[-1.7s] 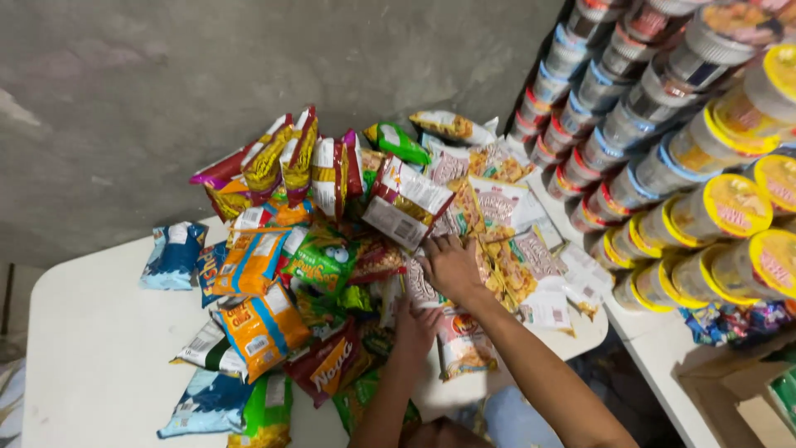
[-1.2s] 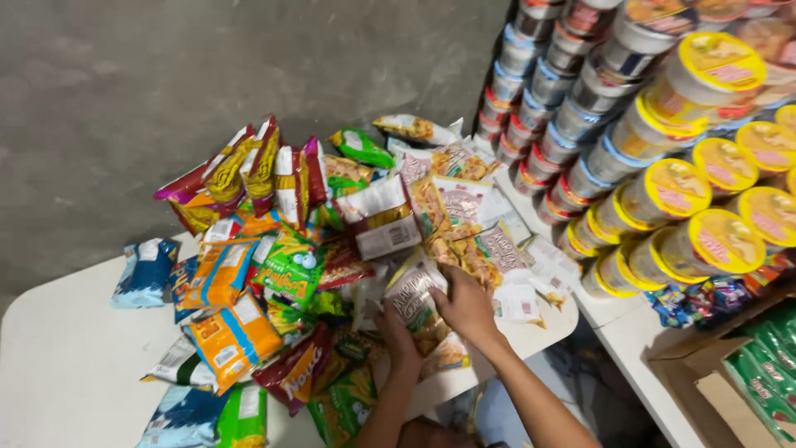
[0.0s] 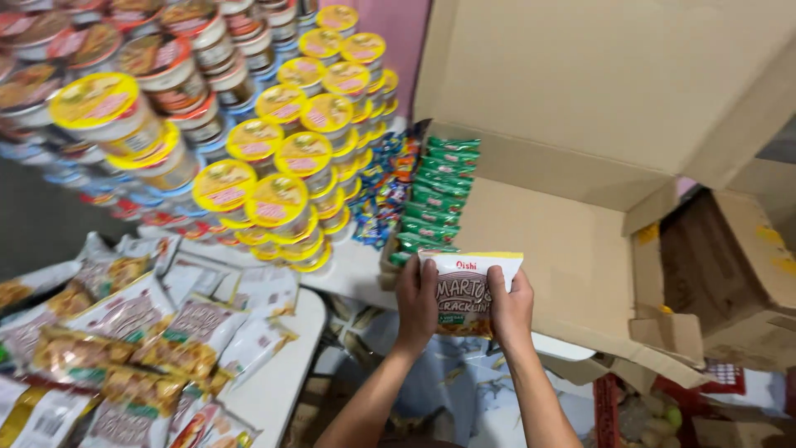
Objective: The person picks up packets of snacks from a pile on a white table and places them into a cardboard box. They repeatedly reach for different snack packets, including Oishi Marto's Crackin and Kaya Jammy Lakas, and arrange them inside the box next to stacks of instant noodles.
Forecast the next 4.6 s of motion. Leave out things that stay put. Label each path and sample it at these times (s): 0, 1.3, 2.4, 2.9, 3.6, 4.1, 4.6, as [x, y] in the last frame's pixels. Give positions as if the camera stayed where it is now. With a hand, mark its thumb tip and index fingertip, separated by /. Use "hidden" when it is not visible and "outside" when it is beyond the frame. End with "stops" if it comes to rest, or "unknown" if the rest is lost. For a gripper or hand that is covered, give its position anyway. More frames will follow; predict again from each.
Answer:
Oishi Marty's Cracklin' snack packet: [465, 295] [525, 138] [499, 141] [509, 145] [510, 140] stops
left hand: [430, 259]/[442, 261] [510, 141]/[497, 130] [482, 151]/[493, 150] [483, 158]/[493, 162] [515, 153]/[488, 131] [510, 148]/[512, 120] [509, 144]/[515, 117]
right hand: [495, 267]/[490, 263] [529, 133]/[525, 125] [513, 131]/[514, 116] [529, 143]/[549, 126] [520, 149]/[526, 145] [521, 143]/[526, 143] [523, 152]/[534, 150]

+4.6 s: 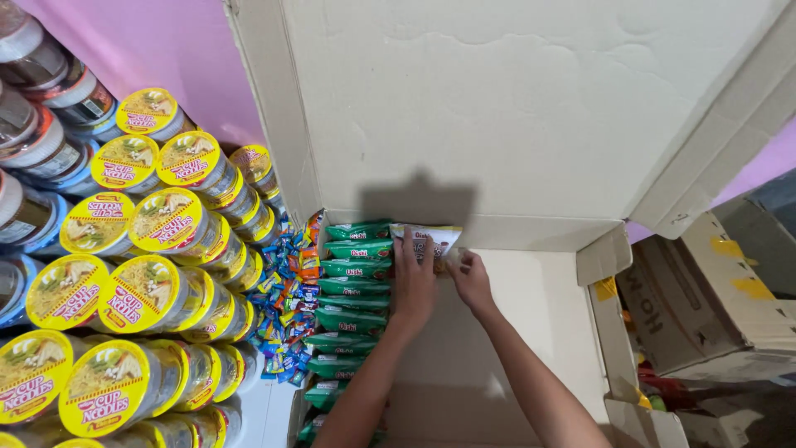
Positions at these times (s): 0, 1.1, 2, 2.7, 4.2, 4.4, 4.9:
Oishi Marty's Cracklin' snack packet: [429, 246] [414, 269] stops
left hand: [427, 268]/[427, 237] outside outside outside outside outside outside
right hand: [449, 261]/[463, 252] outside outside outside outside outside outside

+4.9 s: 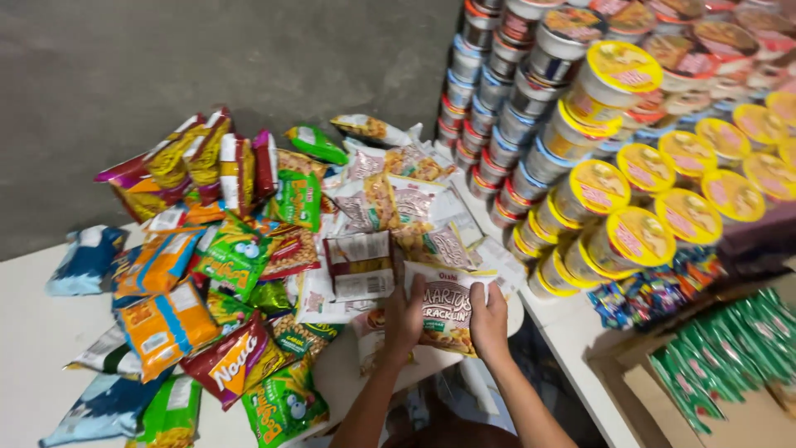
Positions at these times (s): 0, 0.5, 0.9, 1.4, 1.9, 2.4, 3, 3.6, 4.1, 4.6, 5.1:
Oishi Marty's Cracklin' snack packet: [445, 309] [545, 343] [671, 378] outside outside outside outside stops
left hand: [418, 279]/[420, 283] [526, 304]/[516, 299] [657, 333]/[639, 329] outside outside outside [792, 335]/outside [780, 326]/outside [772, 331]/[786, 371] [795, 340]/[768, 333] outside/[771, 328]
right hand: [477, 284]/[469, 278] [596, 331]/[584, 314] [741, 386]/[723, 364] outside outside outside outside outside outside outside outside

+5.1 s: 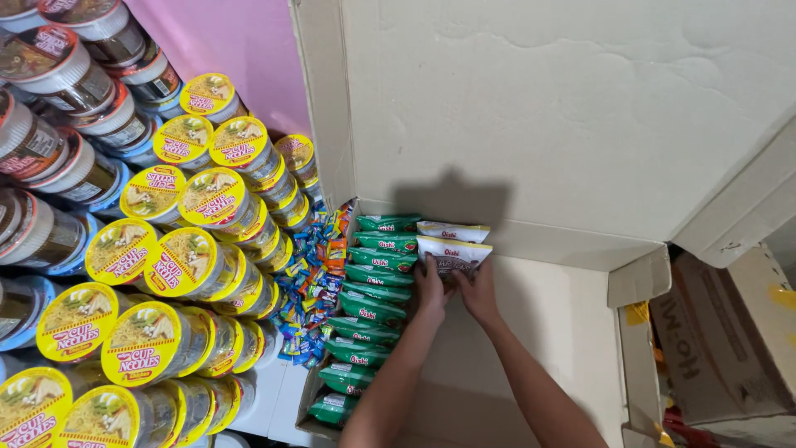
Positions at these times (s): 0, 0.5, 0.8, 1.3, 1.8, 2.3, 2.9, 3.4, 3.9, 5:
Oishi Marty's Cracklin' snack packet: [453, 258] [457, 292] stops
left hand: [429, 257]/[426, 258] [422, 298]/[424, 294] [383, 366]/[403, 346] outside outside outside outside outside outside outside
right hand: [455, 270]/[470, 254] [470, 298]/[497, 277] [431, 345]/[442, 316] outside outside outside outside outside outside outside

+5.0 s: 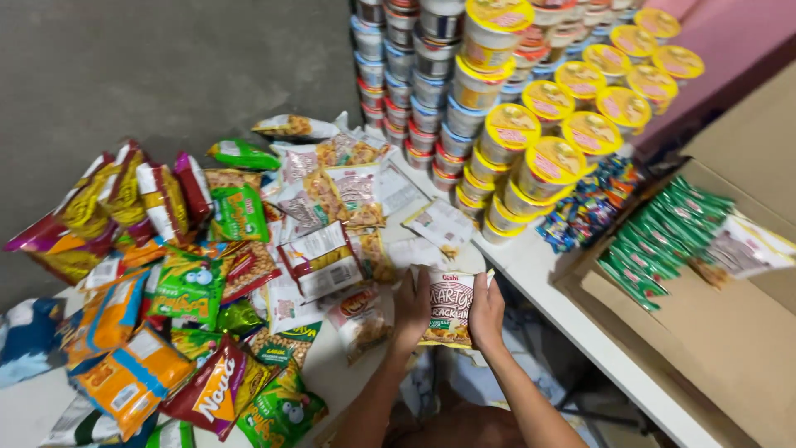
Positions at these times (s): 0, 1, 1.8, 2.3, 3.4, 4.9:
Oishi Marty's Cracklin' snack packet: [448, 310] [622, 336] [754, 341] [778, 309] [759, 231] [745, 236]
left hand: [423, 272]/[415, 267] [603, 280]/[603, 292] [733, 281]/[723, 292] [765, 252]/[768, 254] [778, 219]/[777, 203] [740, 216]/[778, 189]
right hand: [483, 274]/[469, 274] [676, 319]/[653, 322] outside/[786, 334] outside [766, 246]/[768, 241] [731, 245]/[748, 244]

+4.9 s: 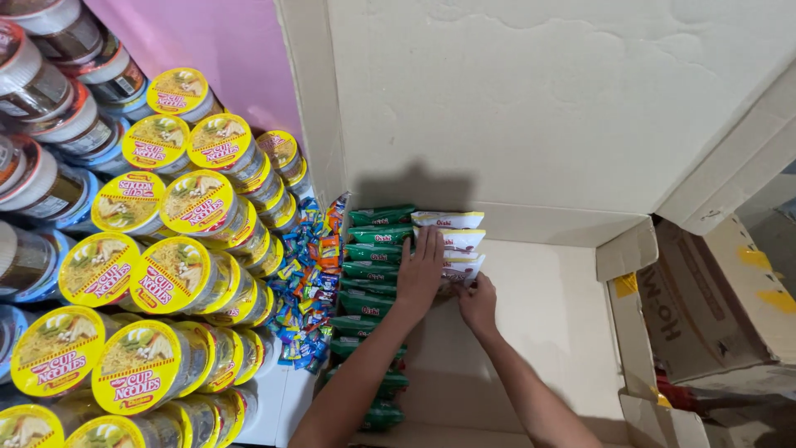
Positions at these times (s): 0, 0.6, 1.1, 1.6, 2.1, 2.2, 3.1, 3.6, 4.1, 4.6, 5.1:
Oishi Marty's Cracklin' snack packet: [456, 271] [453, 271] [454, 271] [444, 296] [444, 296] [444, 296] [444, 296] hidden hidden hidden hidden
left hand: [437, 264]/[439, 231] [442, 281]/[435, 233] [448, 285]/[434, 236] [444, 311]/[419, 265] outside/[362, 444] outside outside outside outside outside outside
right hand: [455, 284]/[466, 272] [452, 284]/[465, 272] [453, 287]/[465, 271] [461, 309]/[484, 283] outside/[437, 430] outside outside outside outside outside outside

